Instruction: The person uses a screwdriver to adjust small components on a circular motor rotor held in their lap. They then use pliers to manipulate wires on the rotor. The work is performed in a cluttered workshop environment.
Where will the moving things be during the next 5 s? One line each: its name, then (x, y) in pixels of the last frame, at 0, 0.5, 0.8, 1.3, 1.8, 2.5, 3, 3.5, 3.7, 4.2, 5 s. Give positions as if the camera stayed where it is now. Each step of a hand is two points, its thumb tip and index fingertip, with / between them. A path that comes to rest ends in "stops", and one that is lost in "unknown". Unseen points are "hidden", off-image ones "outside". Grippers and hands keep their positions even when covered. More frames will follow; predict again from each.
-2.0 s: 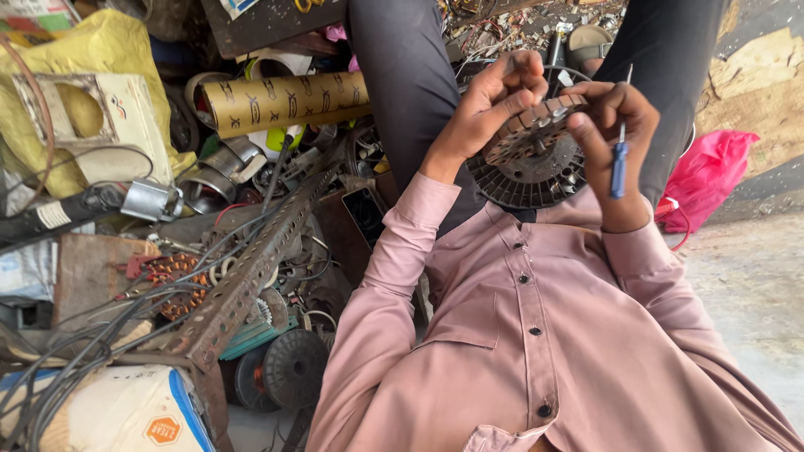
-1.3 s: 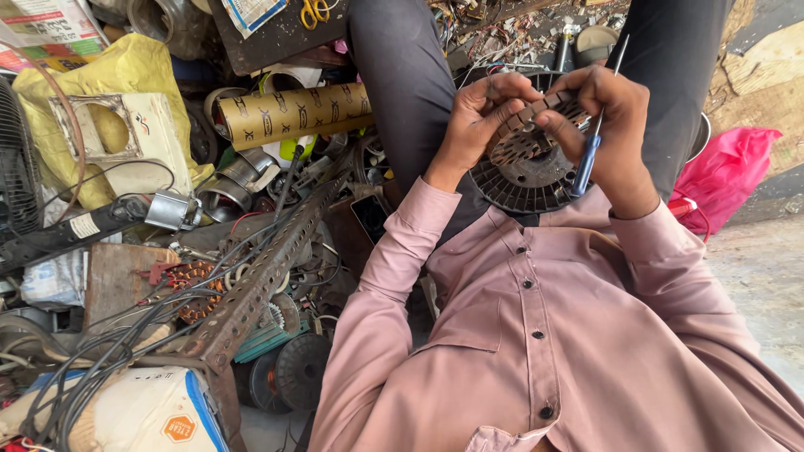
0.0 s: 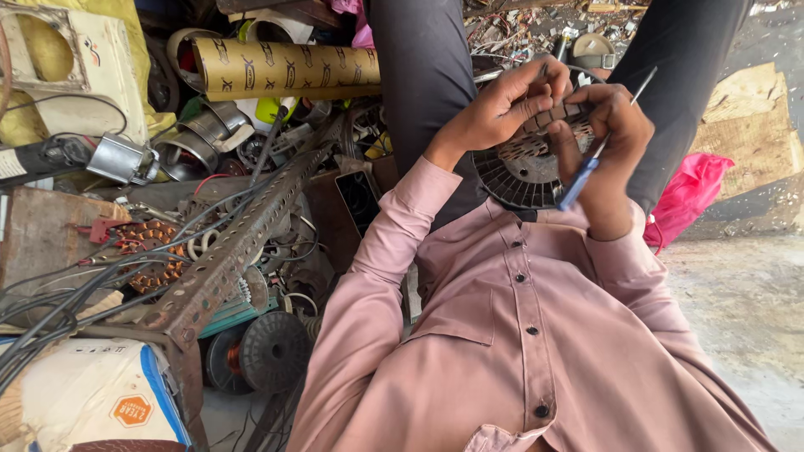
blue-handled screwdriver: (595, 156) (616, 146) (597, 163) (586, 150) (608, 152) (594, 152) (674, 179) (652, 151) (662, 138) (703, 157) (669, 12)
bare slotted metal rotor with shaft: (548, 131) (547, 127) (551, 128) (554, 126) (551, 124) (557, 126) (554, 123) (556, 121) (558, 124) (553, 124) (565, 138)
left hand: (557, 104)/(558, 94) (554, 95)/(551, 90) (538, 90)/(546, 86) (535, 105)/(553, 78) (539, 84)/(547, 79) (554, 106)/(561, 97) (523, 31)/(524, 25) (513, 117)/(508, 67) (521, 126)/(523, 78) (558, 185)/(548, 137) (563, 185)/(553, 158)
right hand: (554, 117)/(600, 133) (566, 118)/(604, 117) (544, 130)/(593, 132) (547, 116)/(596, 122) (567, 116)/(602, 130) (563, 114)/(601, 129) (622, 158)/(650, 148) (633, 135)/(663, 148) (640, 111)/(664, 112) (694, 133)/(671, 144) outside

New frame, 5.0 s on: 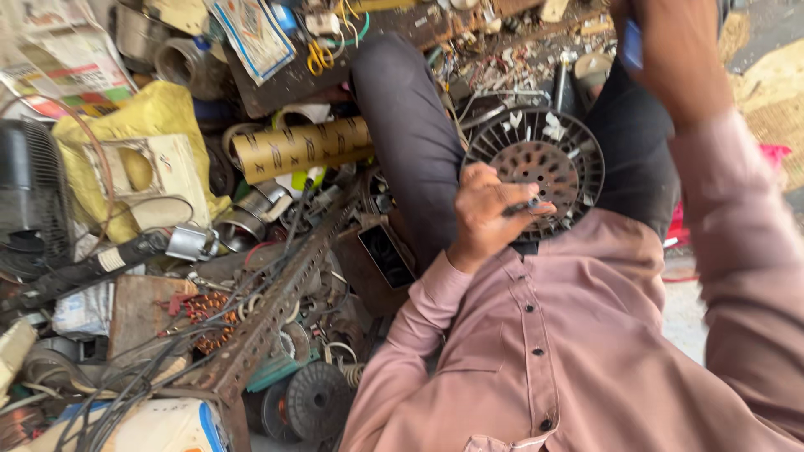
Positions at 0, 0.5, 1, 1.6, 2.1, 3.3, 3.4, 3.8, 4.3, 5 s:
blue-handled screwdriver: (632, 40) outside outside outside hidden hidden hidden hidden hidden hidden
bare slotted metal rotor with shaft: (533, 180) (518, 167) (487, 152) (516, 186) (524, 172) (539, 182) (538, 182) (537, 185) (528, 197) (527, 179)
long-nose pliers with teal handles: hidden hidden hidden (742, 75) (615, 215) (612, 222) (609, 224) (600, 218) (570, 206) (575, 214)
left hand: (553, 215)/(536, 194) (541, 218)/(528, 202) (637, 301)/(672, 295) (538, 231)/(541, 192) (550, 218)/(539, 172) (556, 232)/(533, 143) (546, 228)/(539, 157) (555, 209)/(549, 197) (562, 216)/(557, 200) (560, 234)/(516, 165)

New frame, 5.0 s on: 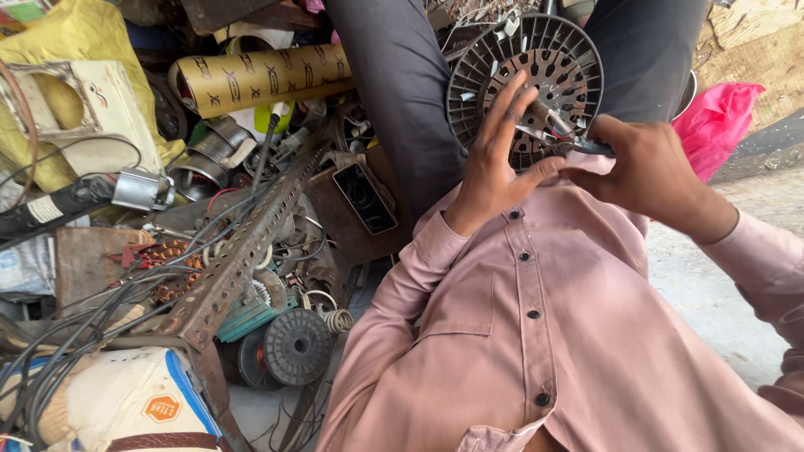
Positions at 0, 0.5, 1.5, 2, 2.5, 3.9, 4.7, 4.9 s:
bare slotted metal rotor with shaft: (535, 100) (530, 102) (525, 101) (531, 99) (541, 98) (541, 98) (444, 117) (427, 128)
long-nose pliers with teal handles: (580, 146) (570, 145) (584, 146) (587, 150) hidden (590, 126) (701, 158) (506, 131)
left hand: (566, 164)/(522, 84) (569, 183)/(568, 169) (556, 137)/(539, 106) (551, 132)/(551, 105) (503, 110)/(511, 77) (507, 126)/(492, 97) (346, 103)/(375, 136) (330, 132)/(361, 157)
right hand: (566, 179)/(596, 152) (571, 192)/(580, 172) (609, 218)/(587, 178) (604, 231)/(589, 194) outside (590, 185)/(593, 150) (633, 174)/(669, 127) (508, 171)/(528, 138)

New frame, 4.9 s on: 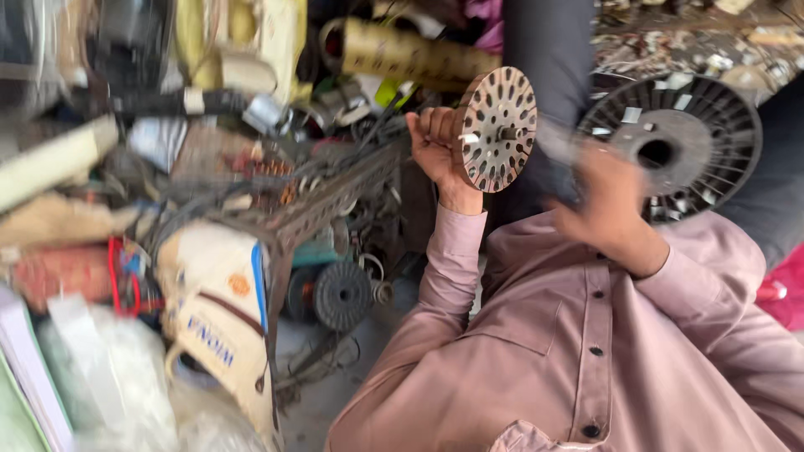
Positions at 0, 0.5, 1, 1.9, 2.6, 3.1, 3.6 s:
bare slotted metal rotor with shaft: (496, 131) (440, 132) (427, 120) (622, 113) (612, 108) hidden hidden
long-nose pliers with teal handles: (572, 153) (520, 139) (623, 84) outside outside (759, 25) (757, 23)
left hand: (405, 110)/(426, 141) (355, 154)/(383, 153) (335, 164)/(357, 117) (604, 146)/(609, 84) (600, 95)/(584, 82) outside unknown
right hand: (562, 192)/(591, 165) (532, 176)/(547, 129) (587, 149)/(607, 109) (778, 162)/outside (757, 143)/(794, 125) (712, 83)/(716, 68) (705, 73)/(718, 54)

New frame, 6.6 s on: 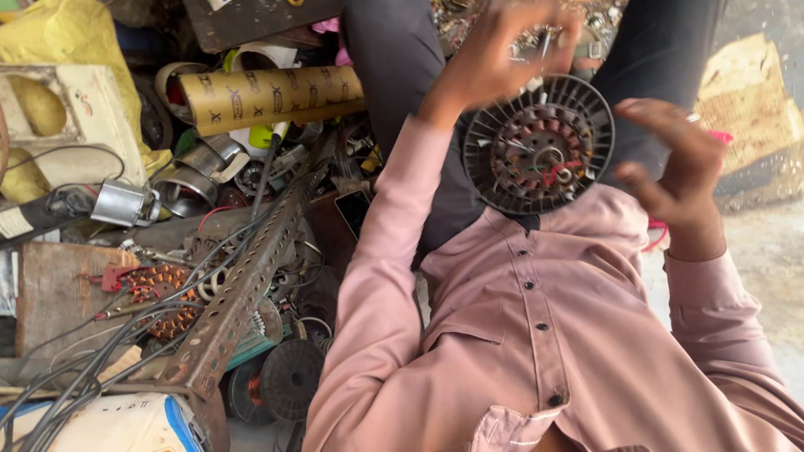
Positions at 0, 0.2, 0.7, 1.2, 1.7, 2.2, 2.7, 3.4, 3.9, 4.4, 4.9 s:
copper-wound rotor with red wires: (541, 151) (534, 150) (542, 142) (529, 132) stops
cutters with red and yellow handles: hidden hidden hidden hidden outside (458, 0) (451, 1) outside outside outside outside
left hand: (559, 94)/(559, 69) (542, 199)/(555, 158) (567, 181)/(551, 156) (537, 48)/(528, 23) outside outside outside outside outside outside outside
right hand: (615, 164)/(628, 112) (682, 143)/(667, 108) (670, 94)/(646, 89) outside outside (570, 17)/outside (590, 53)/outside (580, 47)/outside (575, 64)/outside outside (546, 14)/outside

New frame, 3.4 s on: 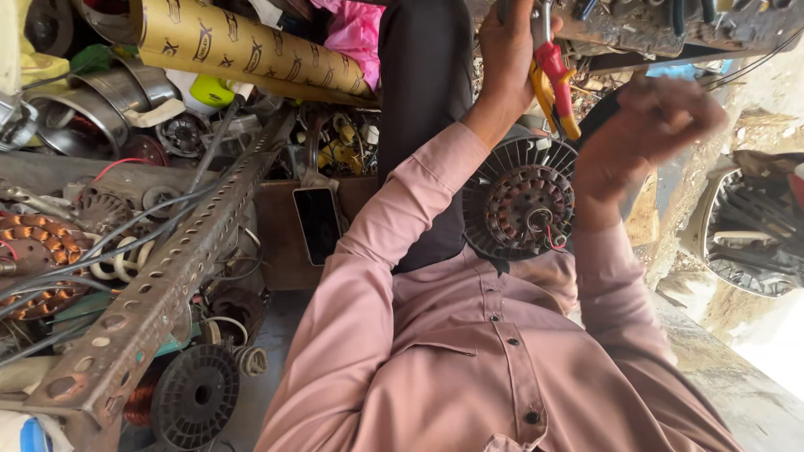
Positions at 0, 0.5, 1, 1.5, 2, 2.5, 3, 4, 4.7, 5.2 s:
long-nose pliers with teal handles: (688, 13) (688, 13) (688, 13) (688, 13) (688, 13) (687, 4) outside (679, 217) (709, 222) (606, 116)
cutters with red and yellow handles: (548, 63) (543, 61) (546, 68) (582, 66) (595, 68) (553, 40) (536, 32) (543, 26) (537, 25) (539, 32)
left hand: outside/(532, 6) outside/(537, 14) (532, 0)/(540, 15) (589, 12)/(595, 14) (604, 32)/(604, 30) outside outside outside outside outside
right hand: (629, 160)/(699, 105) (623, 175)/(698, 118) (663, 109)/(669, 72) (576, 104)/(585, 87) (616, 113)/(620, 100) (663, 8)/outside (703, 36)/(700, 31) (613, 185)/(660, 174) (612, 168)/(650, 172) (587, 151)/(620, 151)

